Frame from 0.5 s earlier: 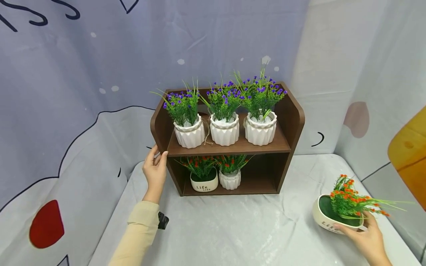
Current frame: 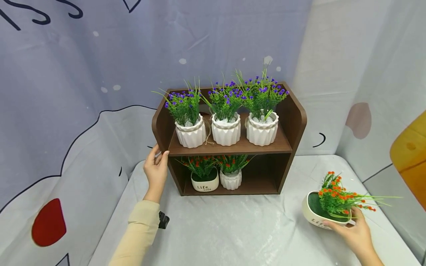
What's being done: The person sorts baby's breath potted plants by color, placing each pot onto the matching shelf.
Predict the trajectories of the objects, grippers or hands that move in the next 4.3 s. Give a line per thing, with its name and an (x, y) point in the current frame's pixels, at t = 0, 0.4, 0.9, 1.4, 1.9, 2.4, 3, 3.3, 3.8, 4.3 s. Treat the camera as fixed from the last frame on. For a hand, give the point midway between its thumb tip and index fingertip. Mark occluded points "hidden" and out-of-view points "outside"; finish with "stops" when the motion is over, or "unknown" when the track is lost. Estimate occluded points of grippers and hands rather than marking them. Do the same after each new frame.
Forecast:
orange baby's breath plant in oval cream "Life" pot: (329, 205) (315, 202) (301, 200) (286, 199) (274, 196) (268, 192) (264, 188) (262, 186) (260, 183) (259, 180)
right hand: (329, 212) (317, 208) (301, 206) (288, 204) (277, 200) (270, 194) (265, 190) (263, 190) (262, 186) (261, 184)

